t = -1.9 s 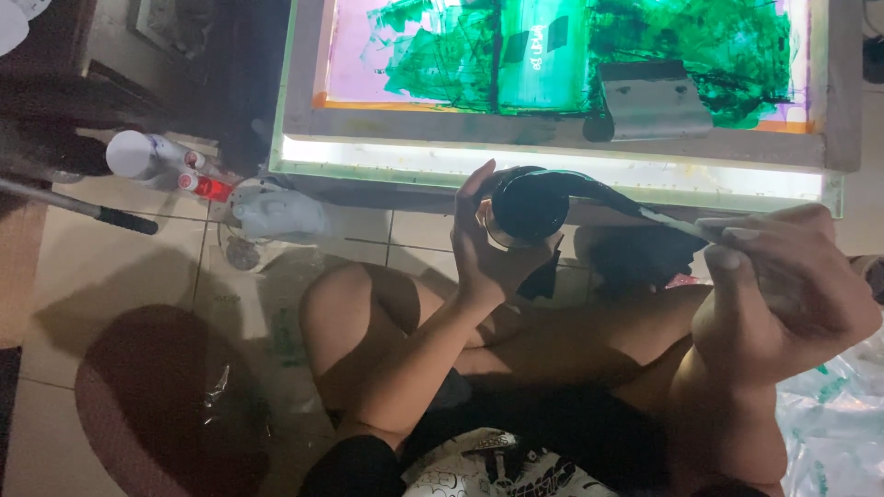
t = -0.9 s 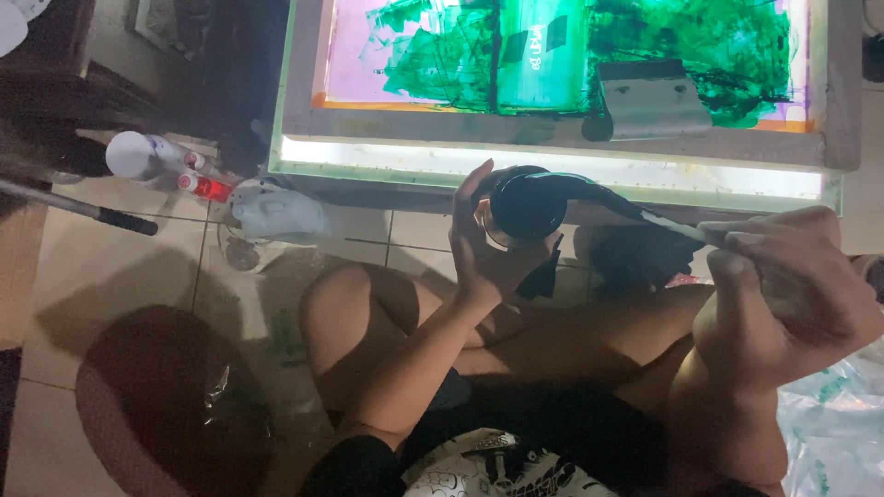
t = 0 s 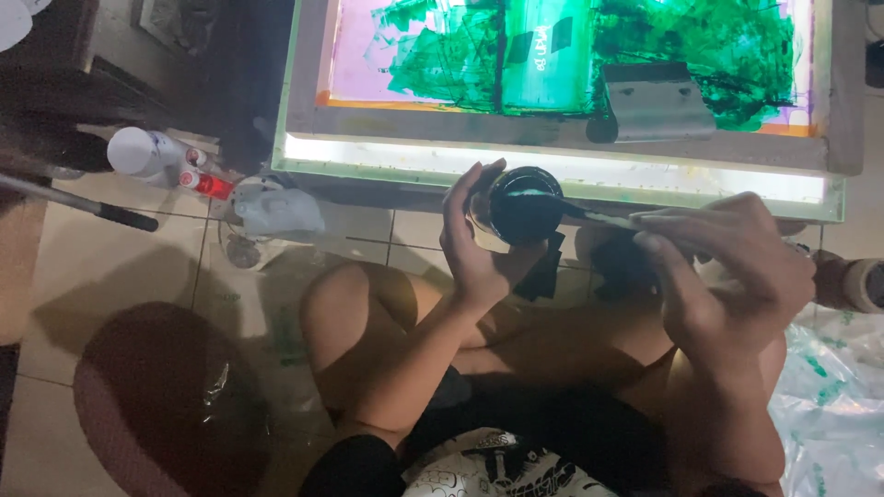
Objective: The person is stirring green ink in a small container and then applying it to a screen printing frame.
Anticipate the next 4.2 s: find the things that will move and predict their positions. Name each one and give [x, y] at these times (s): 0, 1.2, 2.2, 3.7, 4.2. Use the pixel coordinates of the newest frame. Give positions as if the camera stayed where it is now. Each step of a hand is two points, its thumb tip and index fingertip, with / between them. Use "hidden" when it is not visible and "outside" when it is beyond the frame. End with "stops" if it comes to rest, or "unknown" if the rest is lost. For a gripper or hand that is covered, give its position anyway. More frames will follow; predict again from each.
small jar of dark green ink: [521, 207] [528, 212] [531, 219] stops
ink-coated plastic spoon: [580, 214] [556, 227] [576, 221] stops
left hand: [543, 235]/[477, 168] [548, 234]/[492, 175] [558, 240]/[494, 178] [558, 233]/[491, 177] [564, 238]/[499, 181]
right hand: [640, 244]/[647, 223] [583, 252]/[573, 228] [601, 221]/[609, 221] [589, 224]/[586, 237] [587, 215]/[584, 226]

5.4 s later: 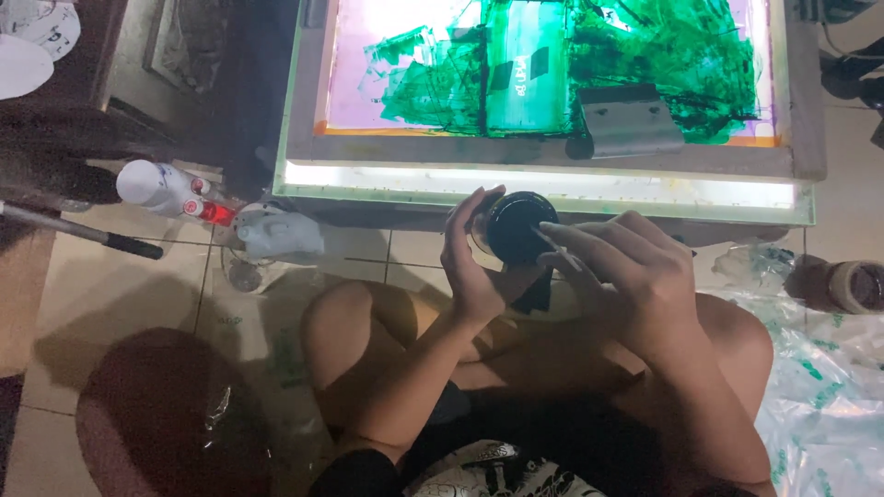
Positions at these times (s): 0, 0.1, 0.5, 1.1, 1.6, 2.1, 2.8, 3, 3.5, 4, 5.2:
small jar of dark green ink: [515, 228] [514, 227] [526, 229] [531, 238] [533, 234] [534, 235] [535, 236] [540, 240] [541, 243] [528, 232] [518, 231]
ink-coated plastic spoon: [541, 232] [542, 233] [552, 228] [559, 236] [564, 230] [548, 260] [548, 251] [557, 239] [552, 251] [566, 250] [569, 225]
left hand: [553, 254]/[482, 191] [554, 255]/[479, 190] [555, 258]/[493, 185] [561, 273]/[498, 194] [561, 266]/[502, 193] [562, 264]/[504, 196] [564, 262]/[506, 194] [568, 268]/[514, 195] [570, 264]/[517, 197] [549, 254]/[496, 196] [548, 246]/[482, 192]
right hand: [559, 249]/[548, 232] [558, 247]/[550, 228] [577, 244]/[560, 234] [585, 255]/[566, 251] [585, 249]/[573, 234] [569, 281]/[550, 266] [572, 268]/[553, 258] [579, 253]/[562, 247] [568, 267]/[552, 258] [592, 267]/[581, 254] [593, 221]/[598, 217]

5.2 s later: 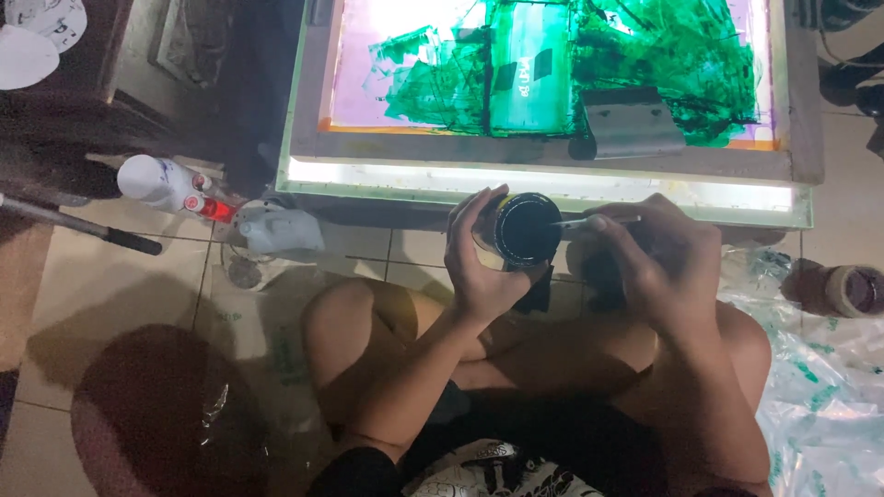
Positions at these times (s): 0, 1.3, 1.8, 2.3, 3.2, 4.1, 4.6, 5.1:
ink-coated plastic spoon: [572, 224] [567, 225] [552, 240] [557, 244] [557, 237] [553, 233] [555, 219] [568, 214]
left hand: [551, 245]/[487, 190] [545, 244]/[490, 193] [544, 243]/[487, 192] [549, 252]/[499, 197] [554, 254]/[501, 193] [544, 249]/[497, 185] [540, 238]/[488, 185] [533, 239]/[478, 181]
right hand: [596, 220]/[601, 216] [581, 217]/[575, 224] [586, 260]/[568, 252] [594, 279]/[559, 249] [595, 270]/[563, 248] [587, 266]/[552, 238] [573, 213]/[561, 220] [605, 218]/[594, 205]

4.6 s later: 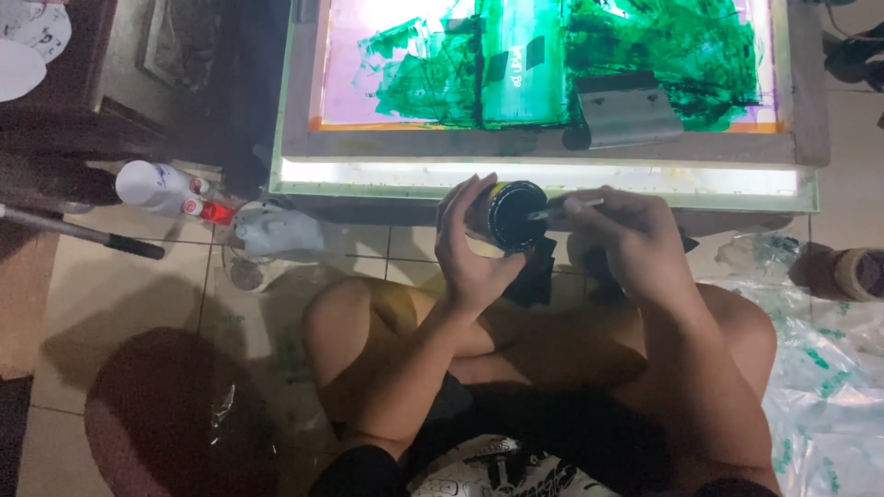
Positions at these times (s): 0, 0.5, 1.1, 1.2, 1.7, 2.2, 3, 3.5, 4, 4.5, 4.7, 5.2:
small jar of dark green ink: [511, 214] [508, 212] [505, 210] [505, 209] [510, 209] [514, 209] [516, 210] [517, 210] [518, 210] [518, 210] [518, 211] [488, 208]
ink-coated plastic spoon: [548, 213] [562, 207] [563, 209] [565, 208] [585, 203] [609, 197] [614, 204] [616, 210] [618, 209] [618, 209] [616, 208] [538, 211]
left hand: [534, 233]/[479, 181] [527, 234]/[468, 176] [532, 238]/[473, 173] [534, 232]/[470, 174] [539, 236]/[479, 175] [541, 240]/[486, 179] [541, 241]/[489, 179] [543, 240]/[490, 179] [543, 240]/[492, 179] [542, 240]/[491, 179] [544, 240]/[490, 179] [519, 240]/[458, 178]
right hand: [567, 207]/[555, 213] [600, 211]/[588, 197] [619, 247]/[609, 228] [624, 252]/[617, 228] [644, 249]/[638, 226] [674, 253]/[672, 226] [688, 266]/[686, 242] [694, 260]/[696, 254] [698, 268]/[696, 255] [702, 272]/[696, 257] [694, 271]/[692, 253] [596, 251]/[593, 236]

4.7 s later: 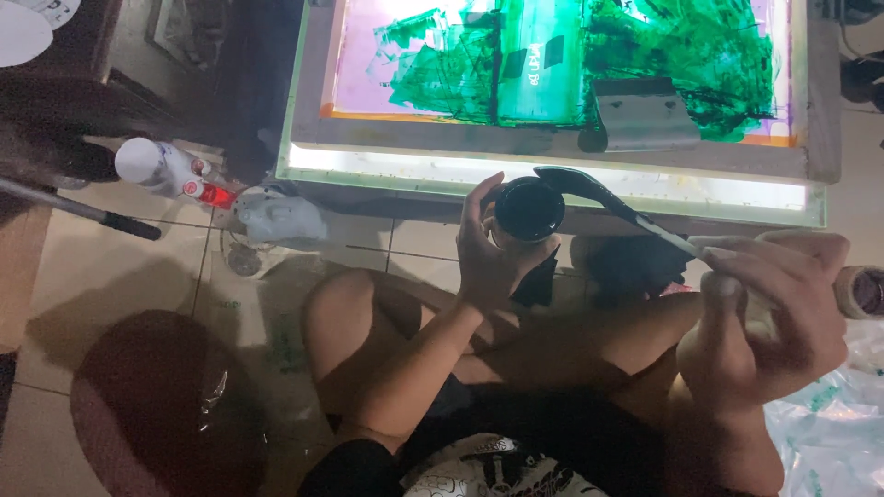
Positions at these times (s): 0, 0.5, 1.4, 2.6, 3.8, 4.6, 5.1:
small jar of dark green ink: [528, 213] [495, 209] [469, 208] [513, 224] [551, 251] [521, 221] [517, 219]
ink-coated plastic spoon: [633, 215] [548, 215] [527, 229] [528, 247] [582, 244] [552, 234] [543, 222]
left hand: [553, 243]/[501, 178] [530, 242]/[470, 175] [512, 236]/[446, 169] [541, 260]/[492, 183] [581, 283]/[540, 203] [543, 248]/[496, 176] [545, 247]/[494, 174]
right hand: [709, 283]/[710, 266] [610, 257]/[609, 242] [617, 279]/[596, 262] [564, 281]/[542, 253] [607, 256]/[597, 239] [570, 252]/[558, 242] [566, 236]/[554, 225]

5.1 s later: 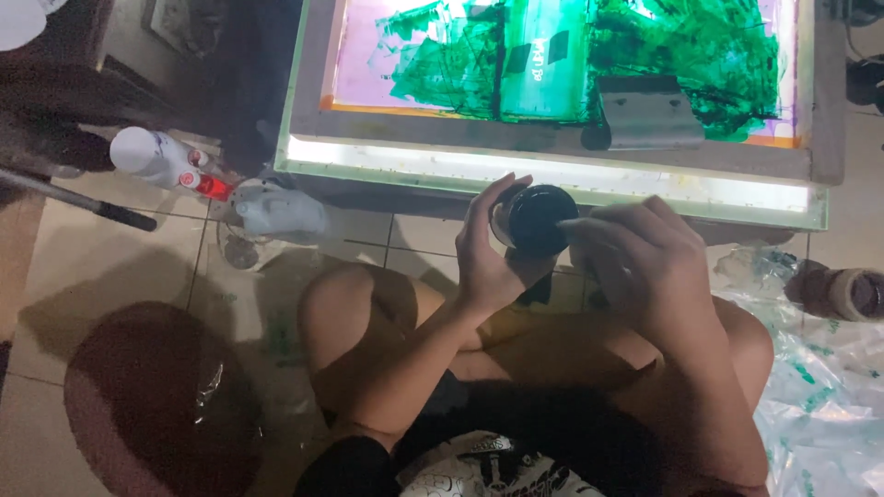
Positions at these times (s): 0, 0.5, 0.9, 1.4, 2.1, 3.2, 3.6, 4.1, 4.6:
small jar of dark green ink: [535, 220] [528, 218] [511, 229] [480, 243] [493, 286] stops
ink-coated plastic spoon: [564, 224] [571, 205] [551, 230] [500, 242] [515, 260] hidden hidden hidden hidden
left hand: [559, 248]/[510, 173] [557, 250]/[498, 176] [543, 271]/[500, 177] [467, 277]/[453, 220] [510, 255]/[498, 258] [671, 392]/[681, 393] [669, 400]/[679, 402] [676, 403]/[688, 409] [659, 418]/[674, 416]
right hand: [583, 237]/[572, 226] [579, 262]/[574, 185] [503, 270]/[530, 184] [478, 264]/[498, 225] [547, 259]/[540, 253] [657, 422]/[685, 413] [654, 417]/[691, 413] [670, 420]/[682, 421] [662, 425]/[680, 425]

